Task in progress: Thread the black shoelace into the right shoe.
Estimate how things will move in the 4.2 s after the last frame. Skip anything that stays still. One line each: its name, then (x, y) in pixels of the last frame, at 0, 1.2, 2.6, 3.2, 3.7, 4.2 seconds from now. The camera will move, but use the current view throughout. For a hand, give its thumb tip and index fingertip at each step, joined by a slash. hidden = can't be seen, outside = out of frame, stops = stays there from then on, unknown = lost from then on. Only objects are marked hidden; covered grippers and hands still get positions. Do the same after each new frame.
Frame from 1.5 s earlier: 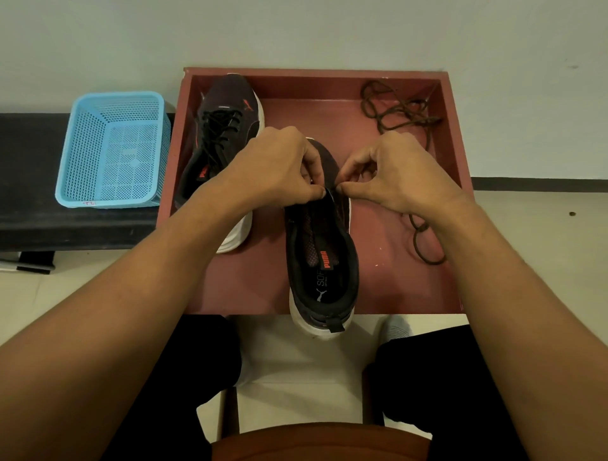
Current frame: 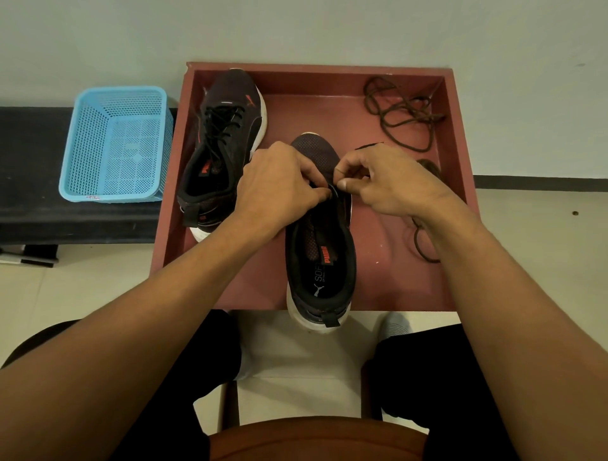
black shoelace: (336, 187) (353, 156) (357, 166) (305, 177) (304, 182) (393, 180)
left hand: (331, 189)/(325, 182) (329, 188)/(323, 181) (319, 161)/(295, 171) (298, 182)/(299, 182) (296, 181)/(298, 179) (297, 180)/(300, 176)
right hand: (340, 184)/(336, 187) (331, 198)/(331, 194) (361, 96)/(359, 97) (301, 172)/(306, 175) (306, 180)/(305, 179) (308, 172)/(311, 174)

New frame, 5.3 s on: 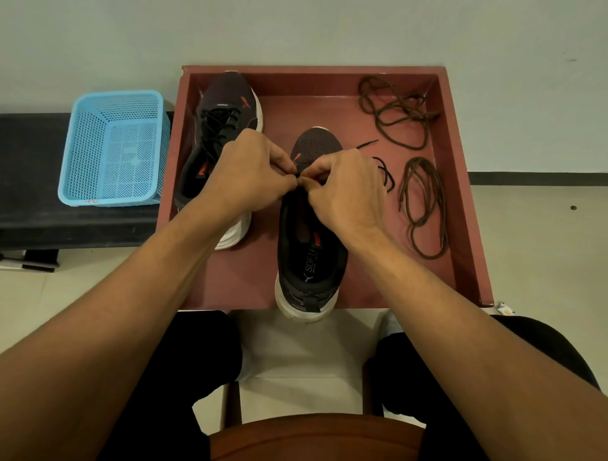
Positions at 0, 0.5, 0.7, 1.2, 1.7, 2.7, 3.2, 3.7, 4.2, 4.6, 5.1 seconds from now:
black sneaker with white sole: (311, 226) (308, 224) (307, 225) (309, 223) (309, 224) (312, 223) (312, 223) (323, 225) stops
black shoelace: (382, 171) (384, 173) (385, 174) (289, 169) (285, 167) (303, 172) (302, 173) (291, 180) (295, 178) (301, 177) (301, 178)
left hand: (292, 179)/(297, 175) (293, 165)/(293, 172) (295, 163)/(291, 174) (275, 157)/(279, 150) (258, 152)/(257, 146) (296, 165)/(298, 162) (295, 169)/(296, 160) (268, 162)/(263, 155) (280, 168)/(286, 166) (294, 172)/(298, 170) (284, 179)/(285, 178)
right hand: (298, 177)/(299, 174) (301, 180)/(308, 166) (301, 183)/(305, 167) (299, 188)/(303, 164) (303, 190)/(314, 166) (324, 183)/(329, 165) (326, 181)/(332, 161) (327, 182)/(334, 162) (329, 182)/(338, 162) (332, 180)/(341, 164) (334, 179)/(341, 169)

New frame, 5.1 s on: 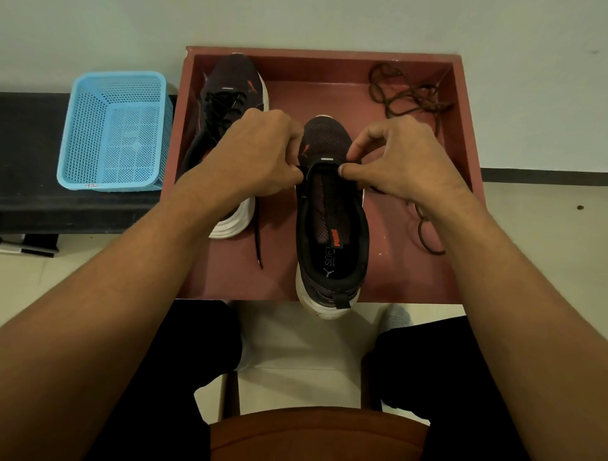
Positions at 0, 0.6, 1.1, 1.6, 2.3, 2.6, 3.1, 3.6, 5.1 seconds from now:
black shoelace: (309, 166) (358, 171) (349, 168) (349, 170) (362, 142) (361, 114) (401, 75) (332, 135) (366, 168)
left hand: (291, 167)/(292, 166) (300, 164)/(292, 164) (301, 166)/(302, 163) (296, 166)/(299, 162) (330, 101)/(325, 112) (337, 58)/(341, 66) outside (305, 48)/(319, 47) (293, 151)/(281, 155)
right hand: (342, 169)/(350, 158) (369, 153)/(349, 157) (352, 165)/(349, 158) (352, 168)/(354, 166) (361, 96)/(364, 99) (385, 40)/(375, 38) outside (406, 93)/(377, 94) (379, 158)/(376, 156)

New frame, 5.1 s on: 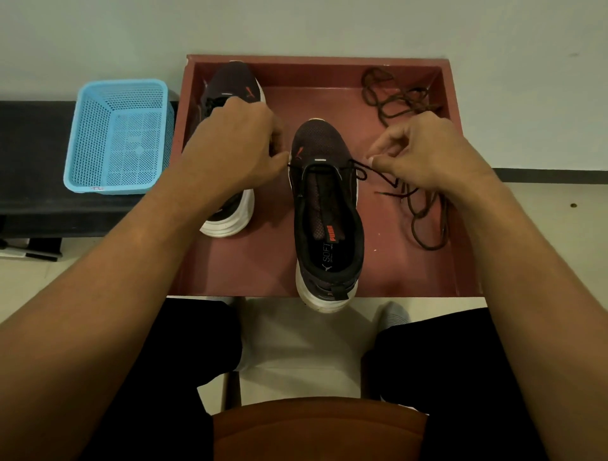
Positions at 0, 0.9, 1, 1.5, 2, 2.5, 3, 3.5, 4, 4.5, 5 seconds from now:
black shoelace: (359, 168) (333, 136) (318, 133) (334, 120) (365, 172) (302, 166) (302, 162) (302, 162) (303, 161) (307, 175) (300, 171)
left hand: (289, 153)/(277, 157) (320, 104)/(312, 113) (299, 96)/(293, 103) (325, 141)/(320, 141) (316, 161)/(298, 175) (304, 175)/(303, 178) (301, 172)/(301, 176) (298, 171)/(303, 175) (299, 166)/(304, 175) (301, 172)/(303, 174) (295, 175)/(300, 170)
right hand: (371, 158)/(368, 157) (370, 108)/(370, 108) (384, 112)/(382, 115) (449, 46)/(438, 43) (367, 121)/(359, 120) (321, 169)/(319, 169) (313, 165)/(311, 164) (313, 168)/(318, 171) (311, 171)/(311, 169) (312, 175)/(318, 171) (311, 180)/(314, 171)

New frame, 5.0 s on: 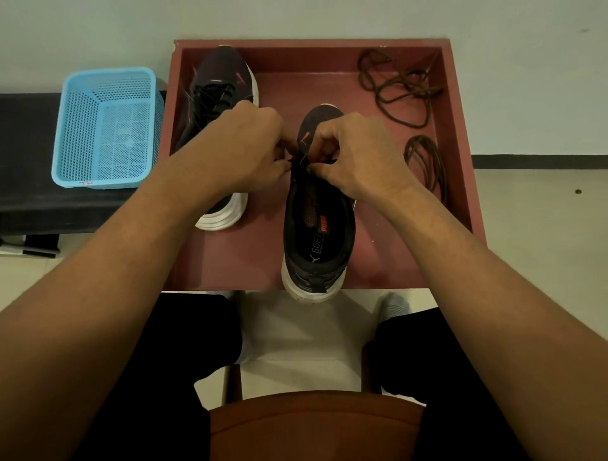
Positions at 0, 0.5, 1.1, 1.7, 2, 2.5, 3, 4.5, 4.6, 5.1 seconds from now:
black shoelace: (294, 160) (285, 179) (276, 189) (283, 170) (275, 186) (269, 191) (279, 187) (283, 185) (284, 184) (286, 176)
left hand: (289, 164)/(294, 159) (266, 187)/(265, 180) (257, 193)/(255, 185) (268, 170)/(274, 170) (290, 158)/(292, 152) (271, 176)/(271, 178) (299, 157)/(303, 160) (286, 159)/(288, 155) (283, 156)/(284, 153) (322, 95)/(318, 103)
right hand: (306, 169)/(308, 159) (308, 170)/(310, 162) (307, 170)/(310, 163) (310, 169)/(313, 153) (336, 161)/(345, 140) (338, 186)/(350, 158) (347, 185)/(351, 159) (348, 180)/(351, 161) (345, 180)/(351, 165) (294, 158)/(298, 150)

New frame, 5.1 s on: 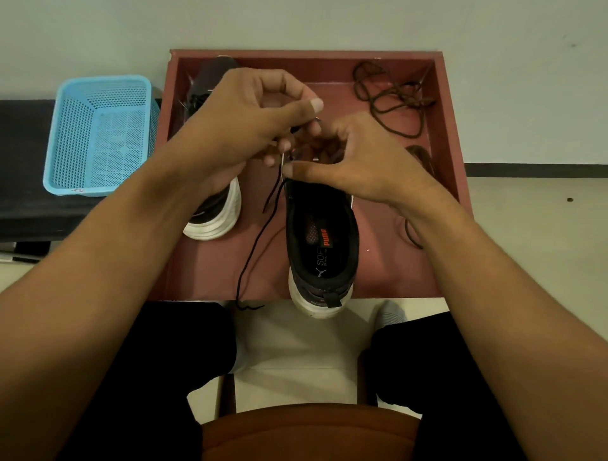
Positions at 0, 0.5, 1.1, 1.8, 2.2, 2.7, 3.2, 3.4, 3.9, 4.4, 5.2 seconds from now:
black shoelace: (280, 186) (286, 159) (284, 162) (280, 182) (279, 186) (275, 206) (264, 234) (265, 230) (266, 229) (339, 177) (333, 169)
left hand: (315, 107)/(312, 115) (279, 108)/(279, 111) (289, 122)/(286, 114) (324, 128)/(321, 120) (335, 136)/(329, 125) (314, 169)/(314, 169) (330, 170)/(327, 170) (331, 172)/(329, 173) (333, 176)/(328, 164) (327, 174)/(323, 166) (308, 171)/(272, 174)
right hand: (288, 168)/(293, 161) (343, 121)/(342, 131) (350, 122)/(356, 133) (333, 128)/(341, 137) (326, 122)/(338, 140) (338, 182)/(341, 179) (345, 181)/(341, 178) (344, 180)/(341, 179) (343, 174)/(342, 179) (358, 183)/(361, 181) (345, 179)/(345, 175)

